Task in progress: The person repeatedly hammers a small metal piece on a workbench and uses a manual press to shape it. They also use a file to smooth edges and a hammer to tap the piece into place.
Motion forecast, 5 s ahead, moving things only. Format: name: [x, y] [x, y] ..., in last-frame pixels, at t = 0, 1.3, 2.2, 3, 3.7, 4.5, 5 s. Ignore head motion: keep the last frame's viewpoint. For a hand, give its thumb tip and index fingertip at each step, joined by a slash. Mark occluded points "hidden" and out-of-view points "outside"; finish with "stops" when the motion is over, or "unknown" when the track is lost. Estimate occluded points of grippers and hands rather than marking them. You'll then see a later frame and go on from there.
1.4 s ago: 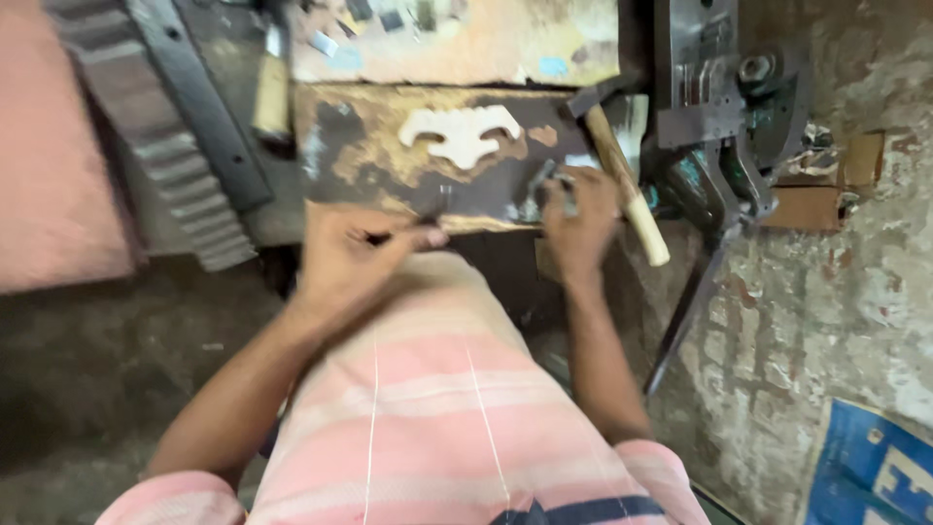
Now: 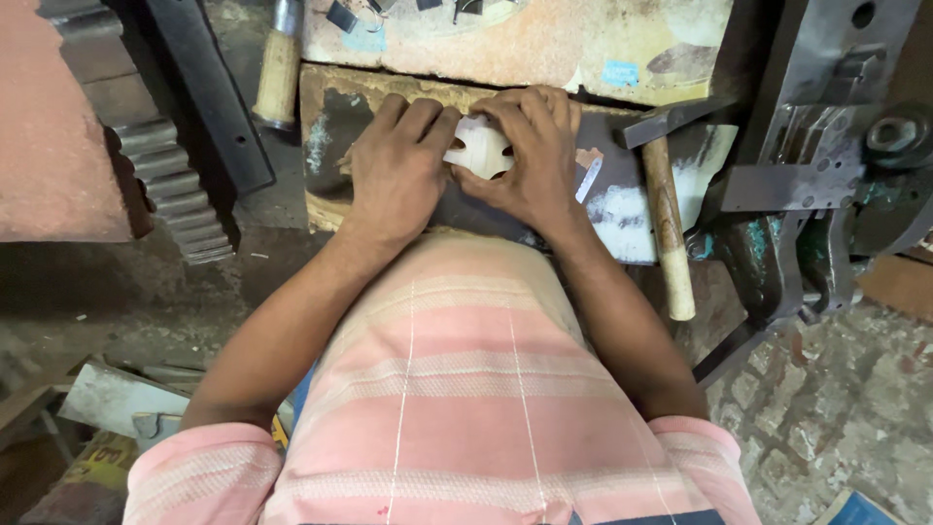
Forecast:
thin bent steel strip: hidden hidden [642, 107] [834, 69] [848, 65] [776, 86] [698, 108]
white ornate cut-out template: [478, 146] [464, 142] [351, 115] stops
steel lever handle of the manual press: [729, 350] [729, 350] [705, 347] [637, 378] [651, 392] [640, 358] [726, 352]
left hand: [442, 158]/[454, 114] [443, 148]/[458, 114] [618, 119]/[665, 90] [808, 78]/[818, 80] [819, 59]/[829, 63] unknown
right hand: [459, 167]/[478, 106] [465, 181]/[486, 113] [682, 338]/[728, 346] [633, 442]/[640, 459] [637, 437]/[655, 452] [627, 396]/[633, 412] [628, 259]/[654, 246]

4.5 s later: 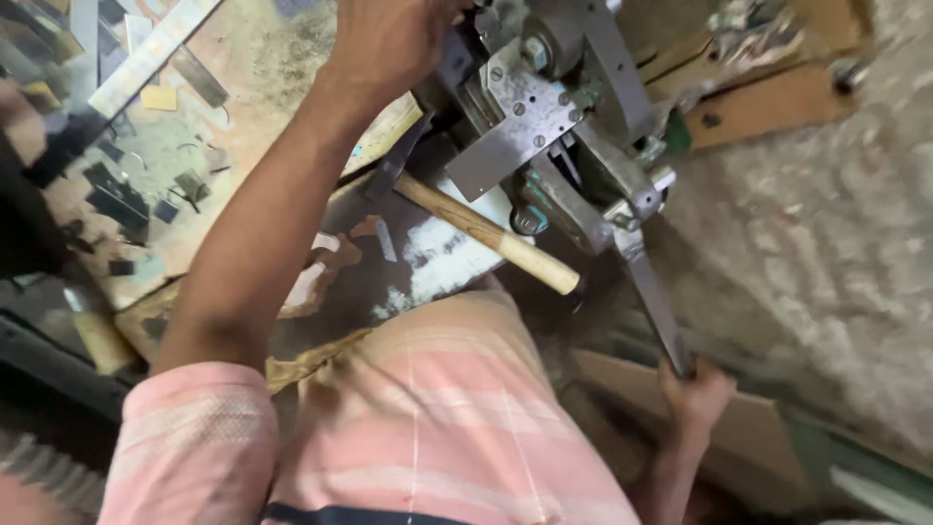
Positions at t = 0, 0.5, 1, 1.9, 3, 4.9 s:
thin bent steel strip: [361, 127] [239, 238] [261, 288] [211, 251] [358, 107] hidden
white ornate cut-out template: [318, 270] [318, 270] [407, 199] [396, 230] [329, 272] [329, 272]
steel lever handle of the manual press: [656, 309] [665, 281] [665, 281] [665, 281] [649, 277] [668, 329]
right hand: [665, 356]/[685, 367] [446, 292]/[448, 272] [347, 307]/[286, 242] [327, 293]/[288, 248] [624, 303]/[662, 298] [682, 383]/[710, 390]

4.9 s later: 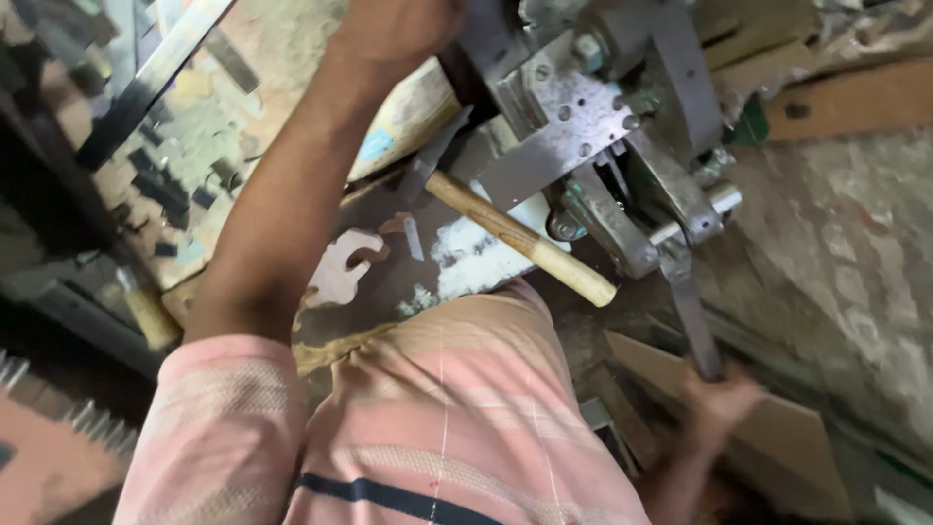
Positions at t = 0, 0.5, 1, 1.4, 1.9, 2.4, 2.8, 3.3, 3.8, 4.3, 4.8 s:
thin bent steel strip: hidden hidden hidden [212, 277] [217, 263] [247, 240] [260, 236] [257, 236] [260, 231] [268, 225] [260, 229]
white ornate cut-out template: [341, 268] [341, 268] [341, 268] [345, 257] [350, 243] [372, 240] [379, 244] [381, 244] stops
steel lever handle of the manual press: [692, 321] [700, 321] [678, 315] [684, 253] stops
right hand: [707, 378]/[736, 385] [704, 372]/[728, 391] [668, 365]/[696, 365] [389, 316]/[363, 298] [291, 269]/[271, 264] [347, 303]/[298, 260] [357, 302]/[299, 261] [358, 300]/[307, 258] [367, 296]/[320, 251] stops

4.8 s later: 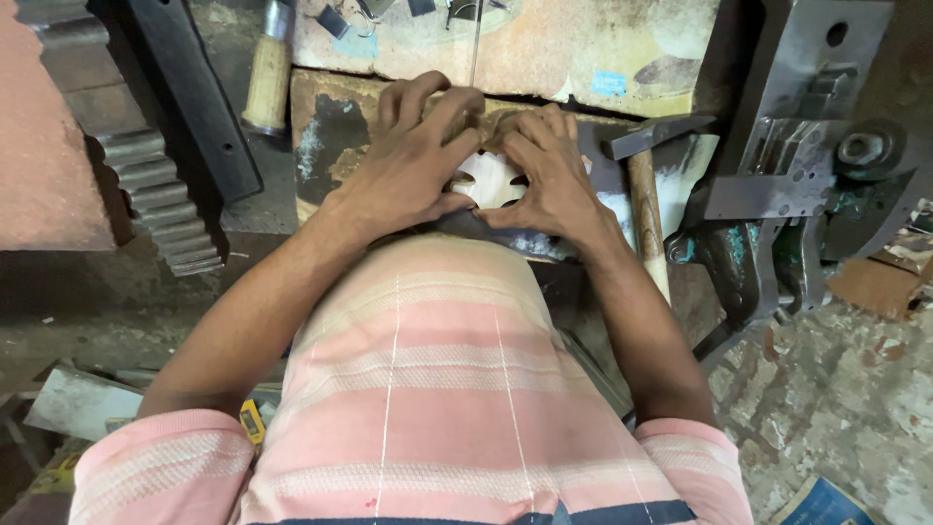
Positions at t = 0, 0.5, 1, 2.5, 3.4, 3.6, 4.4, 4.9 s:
wooden-handled hammer: [646, 209] [646, 209] [646, 209] [551, 227] [527, 231] [548, 248] [547, 215] [536, 236]
thin bent steel strip: [472, 82] [481, 98] [495, 105] [445, 187] [446, 185] [453, 191] [456, 203] [461, 195]
white ornate cut-out template: [490, 179] [486, 170] [490, 131] [481, 159] [487, 139] [489, 143] [481, 148] [481, 148]
left hand: [463, 207]/[477, 142] [463, 167]/[451, 100] [453, 160]/[451, 122] [434, 186]/[448, 166] [432, 194]/[448, 168] [428, 194]/[449, 168] [440, 209]/[444, 192] [448, 202]/[447, 185]
right hand: [487, 220]/[496, 152] [485, 211]/[498, 145] [463, 181]/[483, 151] [519, 248]/[560, 212] [509, 257]/[523, 224] [515, 259]/[535, 220] [509, 233]/[546, 201] [513, 270]/[522, 240]

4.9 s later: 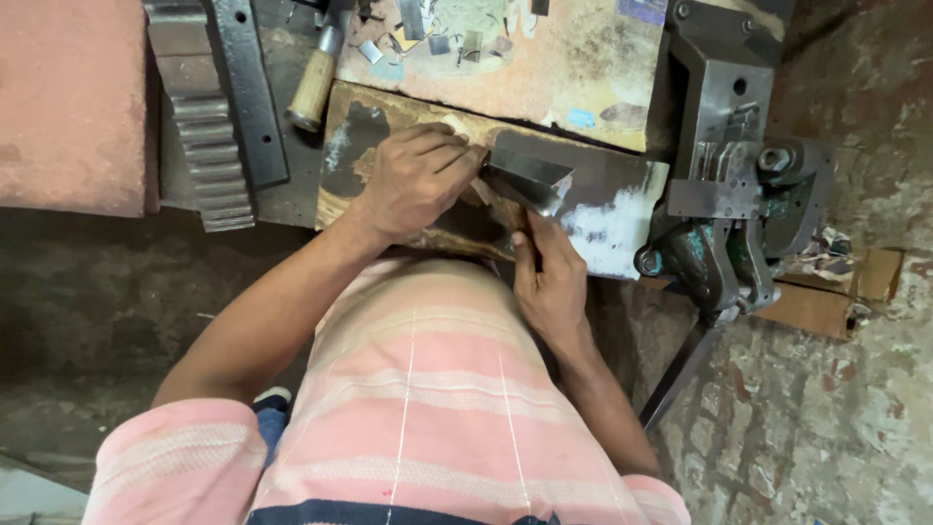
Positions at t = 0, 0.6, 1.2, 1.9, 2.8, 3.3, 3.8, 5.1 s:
wooden-handled hammer: [531, 226] [530, 228] [609, 242] [622, 244] [622, 244] [633, 238] [640, 234] [640, 234]
thin bent steel strip: [483, 163] [480, 165] [494, 131] [443, 114] [442, 124] [437, 128] [431, 126] [438, 118]
white ornate cut-out template: [475, 172] [480, 180] [481, 175] [484, 208] [475, 215] [478, 205] [482, 205] [470, 232]
left hand: [470, 171]/[472, 153] [472, 169]/[468, 157] [460, 158]/[459, 140] [466, 181]/[468, 168] [478, 229]/[482, 183] [476, 224]/[476, 179] [476, 224]/[477, 176] [461, 210]/[467, 163]
right hand: [521, 234]/[528, 207] [520, 231]/[525, 206] [527, 222]/[540, 195] [501, 203]/[506, 156] [496, 233]/[515, 179] [605, 208]/[611, 183] [525, 201]/[544, 163] [484, 231]/[480, 180]

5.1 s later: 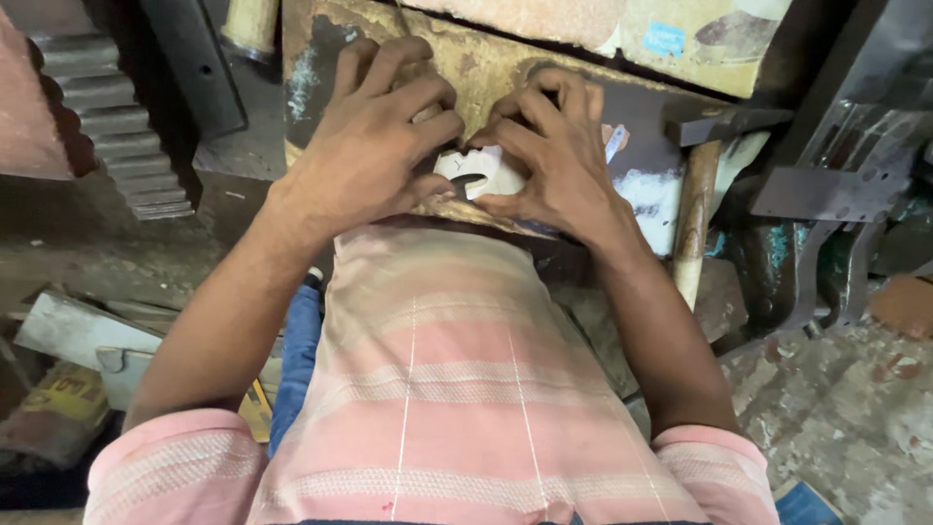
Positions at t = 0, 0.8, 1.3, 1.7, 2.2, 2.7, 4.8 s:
wooden-handled hammer: [697, 204] [697, 204] [697, 204] [707, 153] hidden hidden [561, 255]
thin bent steel strip: [415, 47] [409, 54] [507, 223] hidden hidden hidden hidden
white ornate cut-out template: [481, 169] [497, 120] [520, 121] stops
left hand: [445, 194]/[457, 128] [433, 153]/[449, 148] [436, 232]/[475, 219] unknown
right hand: [481, 209]/[482, 141] [488, 216]/[484, 160] [556, 255]/[641, 201] [696, 165]/[720, 160] unknown

